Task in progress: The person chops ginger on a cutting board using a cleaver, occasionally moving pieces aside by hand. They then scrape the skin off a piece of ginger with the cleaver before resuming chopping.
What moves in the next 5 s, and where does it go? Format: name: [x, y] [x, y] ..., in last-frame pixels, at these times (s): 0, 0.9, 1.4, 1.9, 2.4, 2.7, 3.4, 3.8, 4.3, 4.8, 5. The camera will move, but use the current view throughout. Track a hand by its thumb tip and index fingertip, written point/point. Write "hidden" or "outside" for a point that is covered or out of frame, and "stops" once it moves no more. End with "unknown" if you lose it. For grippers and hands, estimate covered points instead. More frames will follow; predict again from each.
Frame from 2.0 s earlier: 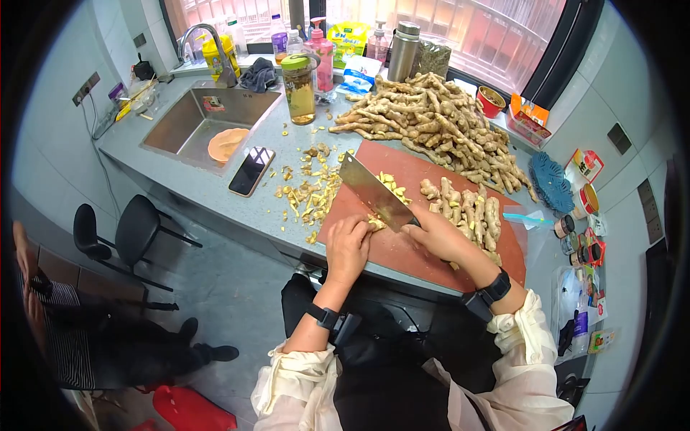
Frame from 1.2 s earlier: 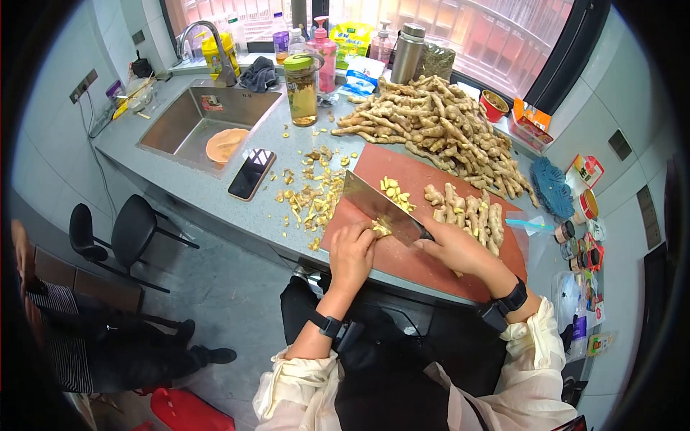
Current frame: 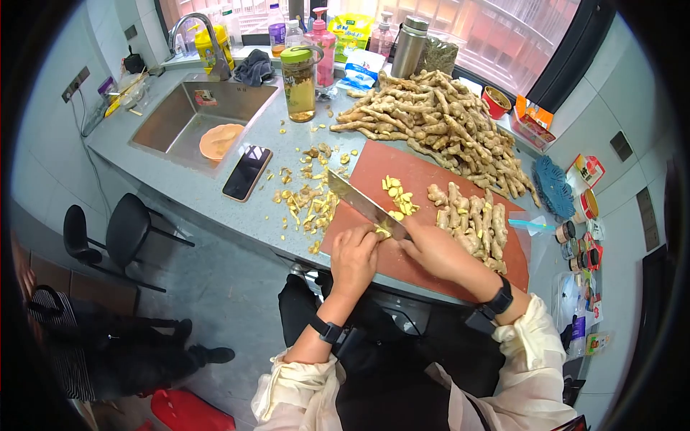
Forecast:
steel cleaver with black handle: [367, 205] [389, 189] [402, 200] [388, 211] [386, 217] [374, 209] [375, 209] [361, 206] [392, 213] [386, 218] [373, 211]
right hand: [403, 246]/[410, 233] [421, 233]/[422, 220] [433, 238]/[431, 231] [427, 250]/[430, 234] [424, 253]/[431, 240] [410, 247]/[418, 234] [408, 247]/[413, 229] [397, 246]/[404, 233] [427, 254]/[431, 239] [424, 256]/[432, 244] [409, 248]/[418, 235]

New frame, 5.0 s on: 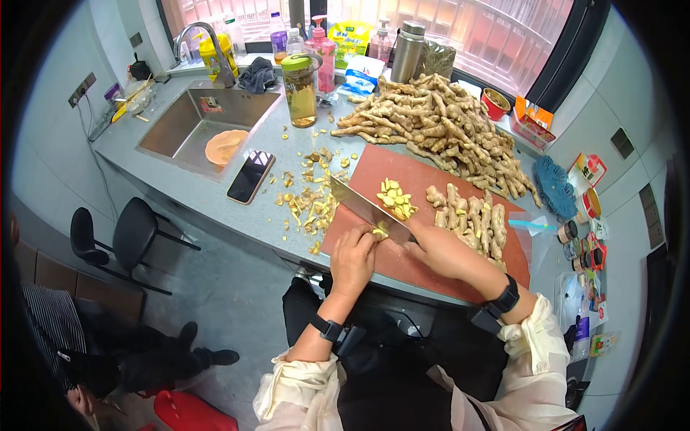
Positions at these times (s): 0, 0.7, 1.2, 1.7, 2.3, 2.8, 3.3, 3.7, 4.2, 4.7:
steel cleaver with black handle: [371, 212] [382, 219] [382, 220] [378, 221] [378, 219] [378, 213] [377, 218] [359, 207] stops
right hand: [406, 247]/[415, 235] [423, 257]/[426, 240] [421, 255]/[429, 239] [420, 256]/[428, 243] [416, 258]/[422, 240] [416, 250]/[423, 237] [417, 254]/[425, 242] [396, 244]/[405, 231] stops

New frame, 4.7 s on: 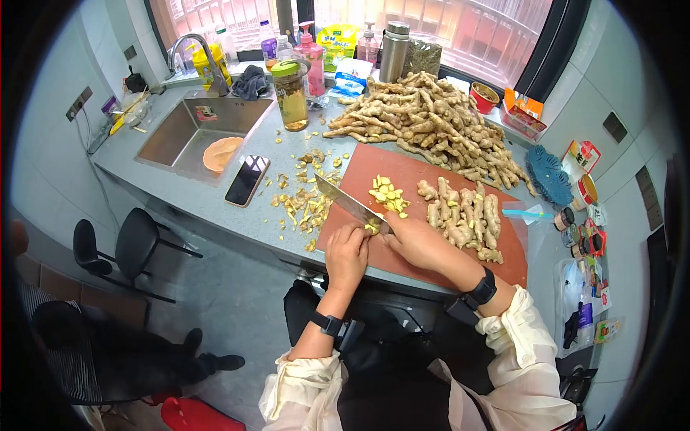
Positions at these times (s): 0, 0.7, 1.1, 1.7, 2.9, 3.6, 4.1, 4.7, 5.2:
steel cleaver with black handle: [350, 205] [378, 212] [376, 217] [360, 212] [372, 218] [377, 219] [359, 212] [344, 203] [379, 215]
right hand: [386, 240]/[395, 226] [416, 247]/[423, 233] [415, 252]/[423, 241] [396, 246]/[406, 233] [408, 252]/[415, 238] [417, 253]/[424, 242] [397, 246]/[405, 234] [380, 238]/[387, 227] [415, 251]/[422, 238]

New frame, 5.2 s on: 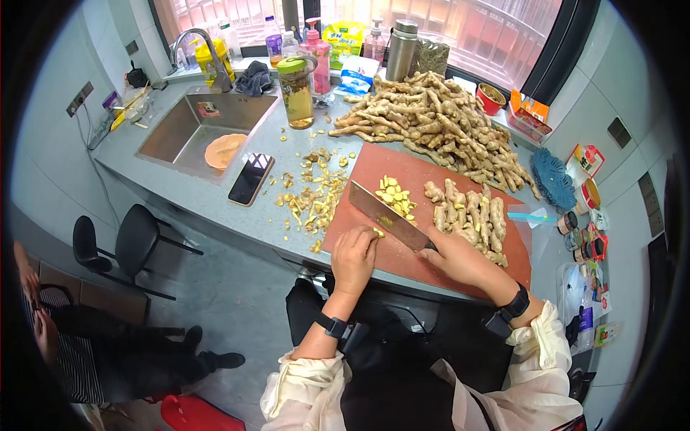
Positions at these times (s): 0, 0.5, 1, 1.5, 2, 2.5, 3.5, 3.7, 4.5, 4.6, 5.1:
steel cleaver with black handle: [387, 217] [385, 220] [370, 212] [368, 208] [370, 207] [374, 210] [384, 220] [381, 219] [360, 202] stops
right hand: [422, 254]/[430, 241] [424, 258]/[431, 245] [406, 250]/[415, 237] [401, 246]/[407, 230] [401, 244]/[405, 227] [406, 249]/[413, 237] [420, 259]/[426, 241] [419, 258]/[424, 242] [388, 241]/[396, 225] [393, 242]/[401, 230] [388, 238]/[396, 226]

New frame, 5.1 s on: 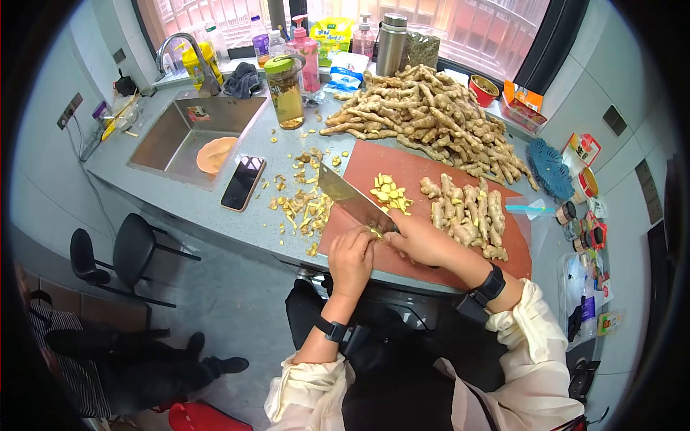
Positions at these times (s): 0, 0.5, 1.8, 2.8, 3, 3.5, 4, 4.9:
steel cleaver with black handle: [356, 201] [361, 202] [372, 208] [363, 212] [345, 204] [368, 204] [388, 189] [391, 192]
small peeled ginger piece: [374, 233] [364, 222] [364, 224] [360, 227] [360, 228] [358, 227] [384, 218] hidden
left hand: [373, 240]/[372, 237] [369, 237]/[368, 231] [362, 229]/[360, 224] [356, 235]/[355, 231] [357, 235]/[355, 231] [343, 229]/[341, 225] [326, 247]/[323, 243] [343, 231]/[331, 226]
right hand: [386, 238]/[392, 225] [392, 242]/[398, 232] [404, 248]/[409, 235] [399, 248]/[403, 231] [381, 242]/[388, 227] [403, 241]/[403, 234] [421, 223]/[417, 214] [429, 211]/[420, 199]

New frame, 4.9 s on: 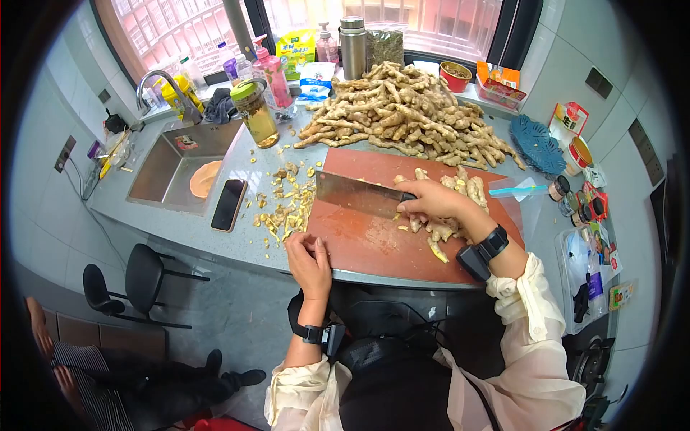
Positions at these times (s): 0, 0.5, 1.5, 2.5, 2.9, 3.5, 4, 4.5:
steel cleaver with black handle: [361, 195] [370, 193] [480, 194] [470, 197] stops
left hand: [319, 239]/[307, 235] [322, 239]/[311, 235] [398, 234]/[396, 221] [289, 231]/[286, 224] [360, 289]/[364, 258] [328, 249]/[315, 221] [392, 226]/[394, 193] [402, 191]/[411, 183]
right hand: [401, 209]/[393, 198] [409, 210]/[400, 192] [486, 234]/[479, 224] [478, 238]/[473, 228] stops

